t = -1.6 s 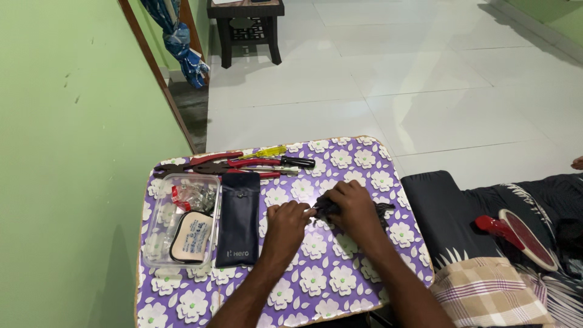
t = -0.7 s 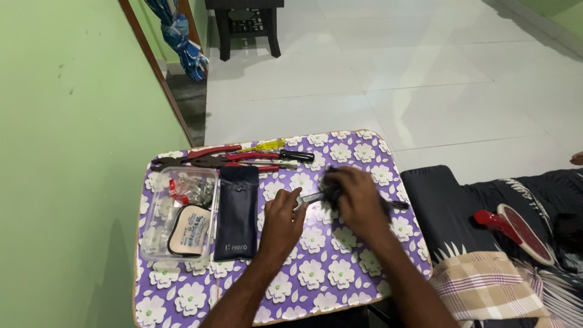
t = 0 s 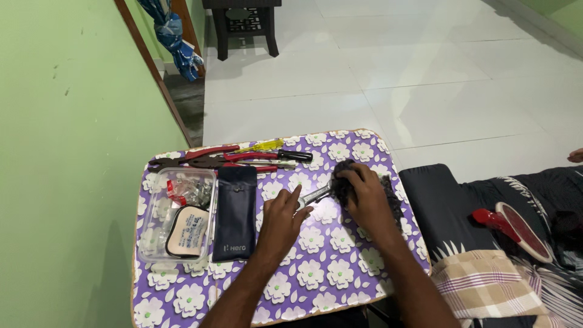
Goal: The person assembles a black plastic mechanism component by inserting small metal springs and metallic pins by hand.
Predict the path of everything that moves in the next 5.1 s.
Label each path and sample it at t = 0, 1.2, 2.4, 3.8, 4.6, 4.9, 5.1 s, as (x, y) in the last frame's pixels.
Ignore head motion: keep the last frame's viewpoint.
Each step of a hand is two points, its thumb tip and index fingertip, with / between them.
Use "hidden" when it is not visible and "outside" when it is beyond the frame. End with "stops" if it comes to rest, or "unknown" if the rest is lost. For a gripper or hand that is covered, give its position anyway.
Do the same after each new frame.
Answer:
black frayed cleaning rag: (353, 187) (344, 190) (344, 186) (334, 193) (350, 189) stops
left hand: (312, 210)/(302, 187) (314, 216)/(307, 200) (312, 215)/(306, 200) (312, 214)/(304, 201) (313, 214)/(307, 198) stops
right hand: (346, 194)/(337, 176) (347, 203)/(330, 188) (332, 198)/(327, 179) (328, 201)/(320, 190) (333, 198)/(338, 178) (334, 200)/(344, 181) (334, 199)/(344, 181)

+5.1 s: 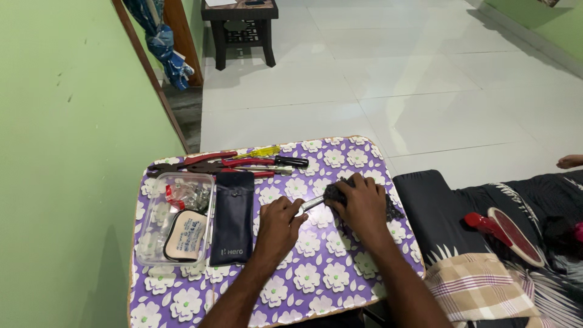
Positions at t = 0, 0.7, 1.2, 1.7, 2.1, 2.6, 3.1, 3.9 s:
black frayed cleaning rag: (347, 194) (336, 198) (344, 194) (336, 191) (331, 194) (327, 216) (316, 201) (322, 201)
silver open-ended wrench: (315, 201) (310, 203) (313, 201) (309, 204) (303, 207) (310, 200) (308, 202) (304, 205)
right hand: (328, 204)/(338, 186) (329, 207)/(315, 190) (335, 198)/(334, 174) (330, 205)/(323, 189) (316, 207)/(325, 178) (333, 211)/(331, 190) (312, 217)/(308, 192) (322, 209)/(315, 195)

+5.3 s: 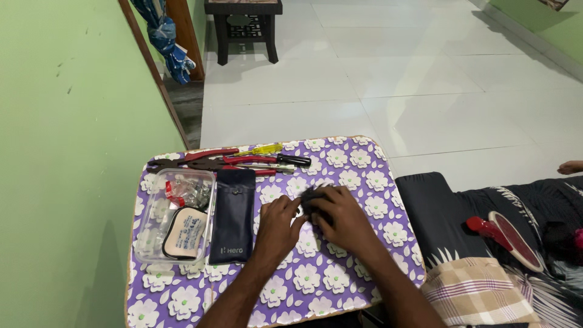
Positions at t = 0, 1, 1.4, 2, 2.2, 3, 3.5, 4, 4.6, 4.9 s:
black frayed cleaning rag: (316, 202) (329, 196) (326, 198) (340, 195) (327, 199) (314, 207) (333, 195) (345, 194) (321, 206) (341, 193)
right hand: (322, 214)/(316, 199) (328, 204)/(323, 182) (330, 208)/(322, 191) (340, 202)/(330, 188) (330, 210)/(319, 194) (327, 215)/(312, 196) (336, 204)/(325, 186) (342, 207)/(338, 190) (325, 216)/(321, 203) (334, 207)/(339, 188)

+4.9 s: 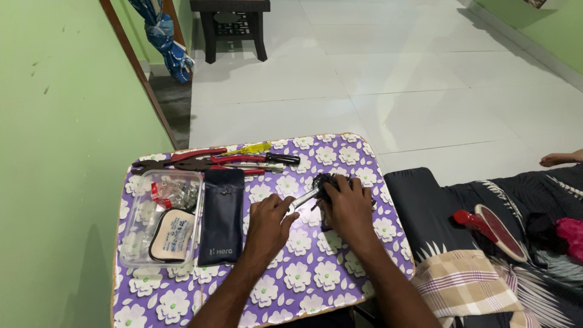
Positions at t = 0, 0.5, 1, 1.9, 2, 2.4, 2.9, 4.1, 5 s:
black frayed cleaning rag: (329, 190) (333, 191) (305, 208) (324, 197) (331, 192) (337, 193) (317, 206) (332, 196) (304, 205)
silver open-ended wrench: (307, 196) (306, 198) (305, 199) (304, 200) (305, 197) (306, 197) (304, 186) (294, 206) (287, 207)
left hand: (298, 216)/(294, 201) (296, 216)/(294, 201) (295, 216)/(292, 206) (297, 217)/(293, 201) (298, 216)/(293, 200) (298, 216)/(293, 201) (297, 212)/(292, 192) (288, 204)/(283, 188) (291, 209)/(286, 203)
right hand: (322, 204)/(326, 185) (324, 199)/(329, 187) (312, 213)/(303, 198) (325, 203)/(313, 187) (328, 200)/(320, 183) (332, 201)/(326, 190) (319, 189)/(319, 178) (332, 197)/(326, 185) (315, 208)/(298, 190)

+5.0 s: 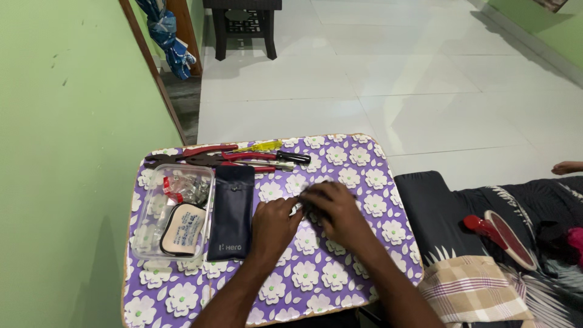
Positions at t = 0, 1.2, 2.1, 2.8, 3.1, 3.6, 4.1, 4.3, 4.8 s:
black frayed cleaning rag: (315, 206) (317, 206) (328, 203) (337, 195) (331, 196) (337, 192) (315, 202) (327, 192) (315, 205)
silver open-ended wrench: (298, 207) hidden (309, 202) (314, 198) (312, 204) (313, 202) (301, 204) (310, 203) (309, 204)
right hand: (326, 210)/(310, 190) (322, 219)/(310, 200) (337, 210)/(319, 199) (344, 202)/(333, 198) (337, 201)/(326, 199) (324, 207)/(341, 171) (323, 215)/(309, 195) (330, 210)/(319, 187) (326, 216)/(315, 201)

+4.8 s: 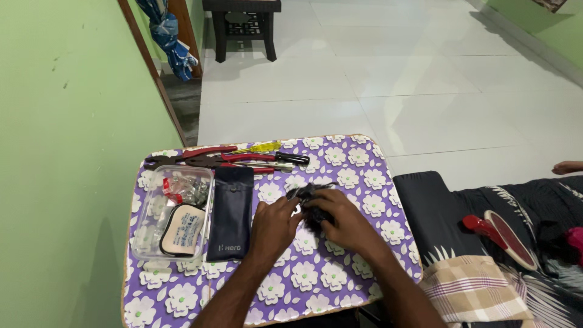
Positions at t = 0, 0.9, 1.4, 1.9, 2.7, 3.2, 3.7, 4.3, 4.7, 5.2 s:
black frayed cleaning rag: (314, 206) (328, 199) (316, 209) (330, 195) (333, 195) (319, 205) (313, 213) (325, 198) stops
right hand: (326, 217)/(315, 202) (329, 207)/(324, 190) (331, 218)/(317, 191) (335, 209)/(326, 184) (334, 208)/(326, 184) (326, 218)/(314, 197) (328, 221)/(308, 200) (332, 212)/(323, 187) (336, 212)/(329, 188) (333, 213)/(330, 185)

